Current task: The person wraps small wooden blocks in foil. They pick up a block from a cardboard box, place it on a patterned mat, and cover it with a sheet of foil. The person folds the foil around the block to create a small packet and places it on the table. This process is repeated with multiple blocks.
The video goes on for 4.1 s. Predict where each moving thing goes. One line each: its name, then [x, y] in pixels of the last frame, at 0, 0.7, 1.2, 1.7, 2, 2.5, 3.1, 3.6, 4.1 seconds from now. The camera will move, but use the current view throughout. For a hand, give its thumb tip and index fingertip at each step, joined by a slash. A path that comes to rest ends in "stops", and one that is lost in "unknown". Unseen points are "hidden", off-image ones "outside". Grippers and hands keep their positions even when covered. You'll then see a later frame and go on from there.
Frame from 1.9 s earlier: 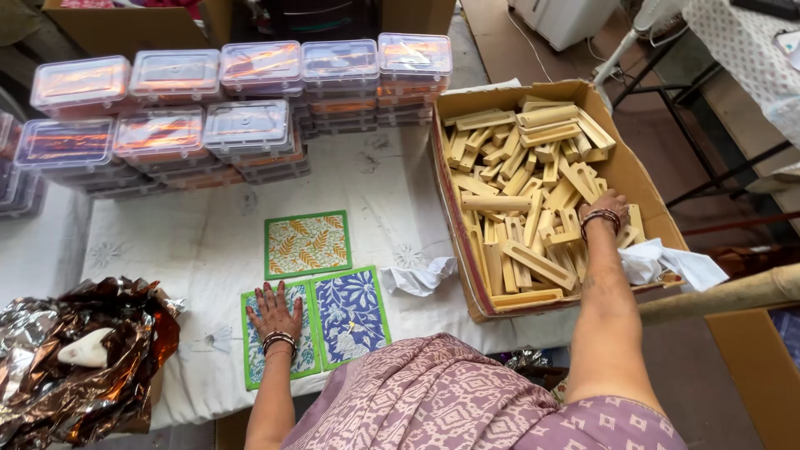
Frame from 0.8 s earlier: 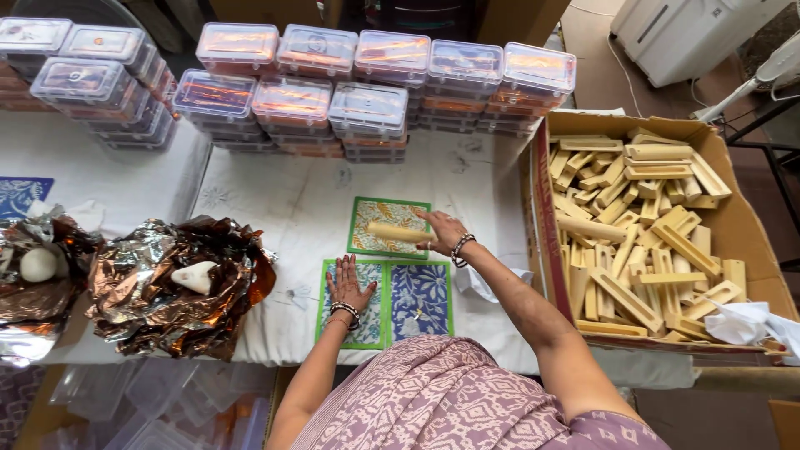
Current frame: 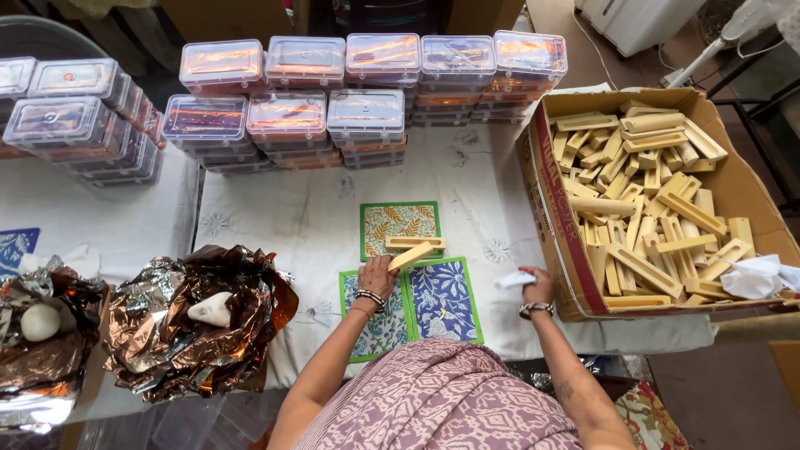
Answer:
slotted wooden block: [410, 256] [370, 269] [379, 255] [402, 255] [398, 243] [400, 231] [417, 248] [408, 224] [378, 209]
white wiping cloth: [515, 280] [482, 293] [474, 254] [409, 223] [429, 221] [431, 224] [436, 215] [412, 222] [417, 232]
left hand: [398, 269]/[392, 257] [361, 272]/[368, 281] [373, 257]/[380, 261] [399, 249]/[406, 263] [388, 246]/[401, 253] [394, 250]/[398, 254] [408, 248]/[412, 268] [392, 231]/[395, 229] [354, 196]/[353, 192]
right hand: [531, 283]/[522, 267] [468, 295]/[472, 271] [466, 252]/[466, 245] [416, 221]/[417, 218] [441, 211]/[430, 209] [426, 219]/[426, 215] [441, 204]/[437, 207] [407, 219]/[409, 214] [413, 231]/[412, 220]

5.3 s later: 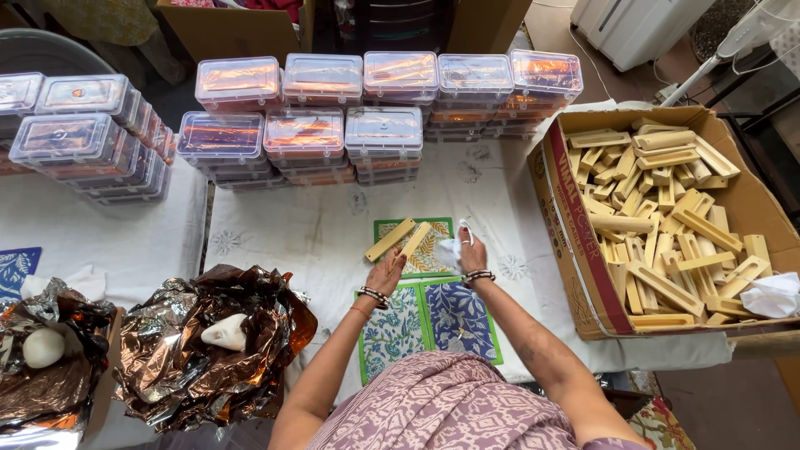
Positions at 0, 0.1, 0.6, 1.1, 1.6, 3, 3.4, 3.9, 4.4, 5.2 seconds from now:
slotted wooden block: [414, 241] [427, 247] [411, 237] [406, 262] [429, 262] [426, 285] [428, 252] [410, 274] [405, 258] [417, 263]
white wiping cloth: [454, 249] [432, 254] [431, 239] [433, 258] [452, 232] [430, 261] [442, 254] [420, 273] [452, 252] [463, 252]
left hand: [406, 254]/[400, 249] [411, 253]/[411, 249] [413, 244]/[401, 234] [393, 252]/[390, 242] [420, 260]/[426, 262] [424, 272]/[429, 280] [419, 263]/[422, 272] [407, 262]/[409, 256] [378, 258]/[375, 247] [392, 274]/[383, 253]
right hand: [464, 225]/[457, 244] [447, 233]/[433, 246] [421, 245]/[423, 238] [430, 276]/[435, 260] [449, 228]/[443, 231] [427, 257]/[423, 252] [460, 229]/[441, 242] [412, 290]/[415, 275] [440, 262]/[449, 258] [454, 255]/[463, 255]

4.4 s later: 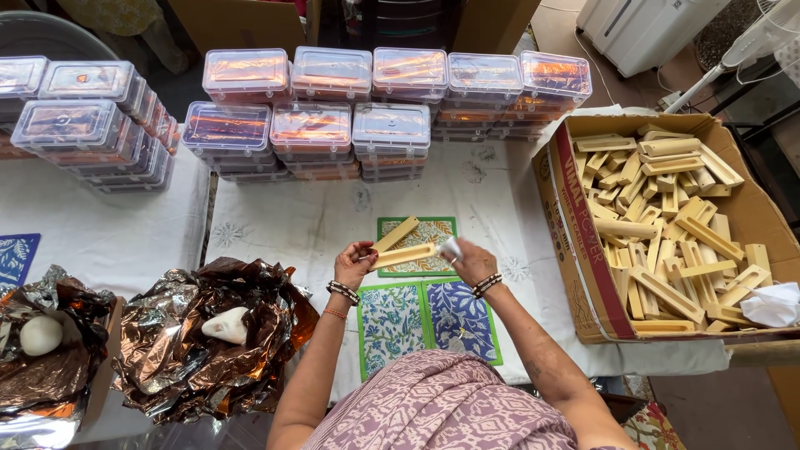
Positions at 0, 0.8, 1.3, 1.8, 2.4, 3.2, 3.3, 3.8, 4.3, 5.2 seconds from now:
slotted wooden block: [396, 234] [396, 234] [396, 234] [397, 234] [409, 241] [440, 265] [442, 253] [448, 243] [456, 242] [450, 259]
slotted wooden block: [402, 255] [414, 261] [413, 280] [397, 229] [398, 237] [426, 262] [427, 250] [423, 239] [427, 240] [421, 249]
white wiping cloth: [450, 250] [460, 251] [422, 275] [470, 278] [473, 285] [478, 272] stops
left hand: [376, 255]/[373, 243] [389, 270]/[381, 250] [405, 278]/[398, 256] [382, 242]/[377, 226] [399, 257]/[396, 252] [430, 284]/[422, 274] [431, 276]/[426, 267] [418, 252]/[418, 237] [417, 247]/[417, 236] [423, 249]/[424, 248]
right hand: [437, 260]/[447, 257] [451, 253]/[460, 253] [421, 283]/[418, 266] [467, 285]/[477, 262] [460, 294]/[476, 263] [436, 272]/[435, 264] [435, 266]/[433, 257] [438, 243]/[433, 232] [444, 244]/[435, 234] [435, 252]/[423, 246]

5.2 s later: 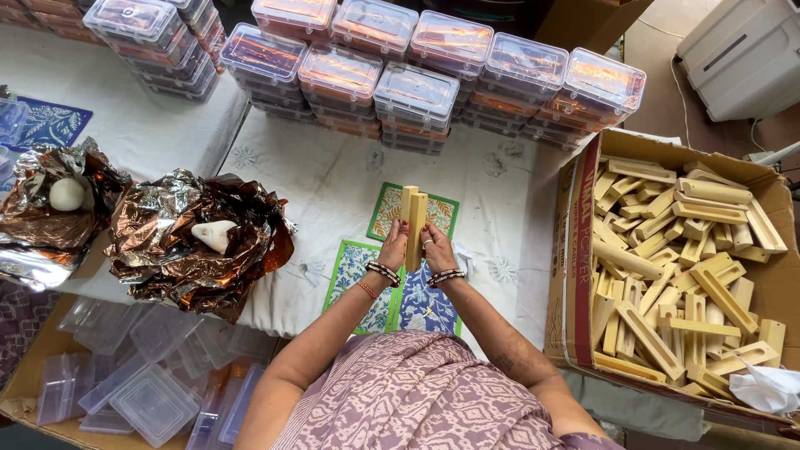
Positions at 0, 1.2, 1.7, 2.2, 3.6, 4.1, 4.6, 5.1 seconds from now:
slotted wooden block: [418, 230] [410, 248] [410, 250] [410, 249] [407, 249] [420, 249] [467, 206] [431, 212]
slotted wooden block: [408, 221] [411, 242] [410, 242] [409, 242] [407, 242] [421, 245] [475, 204] [436, 208]
copper and silver foil sheet: hidden hidden hidden [232, 245] [405, 207] [390, 220] [419, 211] [408, 223]
left hand: [406, 221]/[411, 222] [399, 257]/[394, 227] [269, 235]/[241, 210] [238, 240]/[233, 242] [377, 225]/[380, 219] [360, 221]/[355, 219] [403, 241]/[400, 216] [396, 265]/[401, 260]
right hand: [420, 228]/[412, 220] [425, 258]/[422, 235] [424, 258]/[422, 236] [424, 258]/[421, 237] [424, 257]/[422, 235] [426, 257]/[423, 235] [469, 226]/[484, 211] [443, 230]/[450, 214]

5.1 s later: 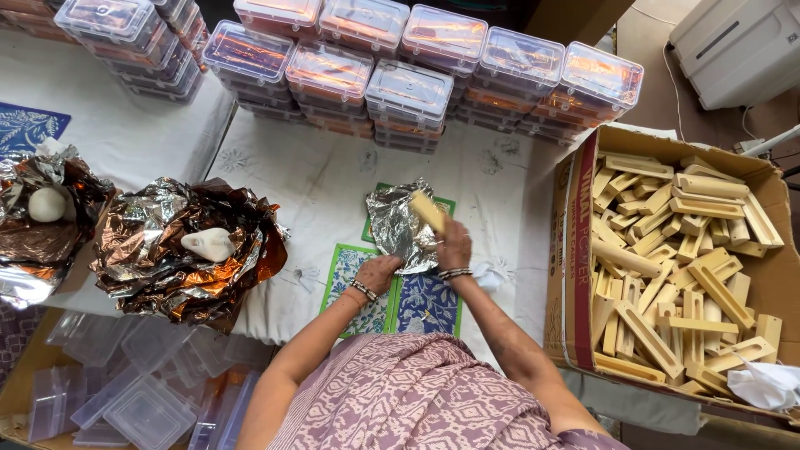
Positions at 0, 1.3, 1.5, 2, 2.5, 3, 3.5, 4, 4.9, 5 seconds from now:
slotted wooden block: [426, 214] [424, 217] [396, 239] [403, 240] hidden hidden hidden hidden hidden hidden
slotted wooden block: [431, 209] [428, 210] [397, 232] [404, 234] hidden hidden hidden hidden hidden hidden
copper and silver foil sheet: [402, 225] [418, 213] [415, 210] [416, 208] [412, 207] [407, 208] [407, 208] [411, 212] stops
left hand: [392, 268]/[397, 263] [383, 247]/[387, 244] [378, 246]/[381, 244] [388, 243]/[386, 238] [394, 220]/[390, 218] [384, 221]/[395, 213] [392, 239]/[398, 220] [395, 235]/[395, 226] stops
right hand: [439, 231]/[446, 215] [438, 229]/[444, 214] [412, 247]/[414, 227] [409, 259]/[414, 231] [431, 233]/[428, 225] [427, 227]/[428, 222] [442, 216]/[447, 209] [423, 236]/[419, 226] [427, 241]/[427, 226] [427, 238]/[426, 228]

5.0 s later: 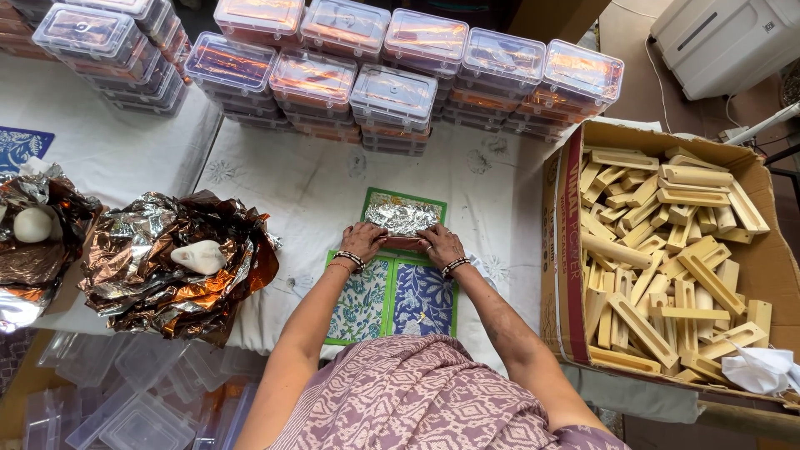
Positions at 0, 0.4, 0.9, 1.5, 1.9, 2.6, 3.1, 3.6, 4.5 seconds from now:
copper and silver foil sheet: [401, 222] [402, 226] [401, 227] [402, 232] [402, 228] [401, 223] [403, 226] [408, 206] [401, 222]
left hand: [385, 241]/[386, 231] [383, 234]/[382, 229] [385, 248]/[382, 232] [385, 239]/[381, 230] [386, 243]/[382, 226] [381, 220]/[384, 215] [375, 229]/[383, 215] [397, 222]/[392, 199] [414, 231]/[402, 213]
right hand: [420, 242]/[418, 232] [419, 235]/[421, 231] [428, 233]/[429, 230] [421, 235]/[425, 230] [425, 232]/[424, 219] [421, 219]/[422, 218] [421, 236]/[421, 219] [436, 222]/[422, 223] [410, 255]/[416, 225]

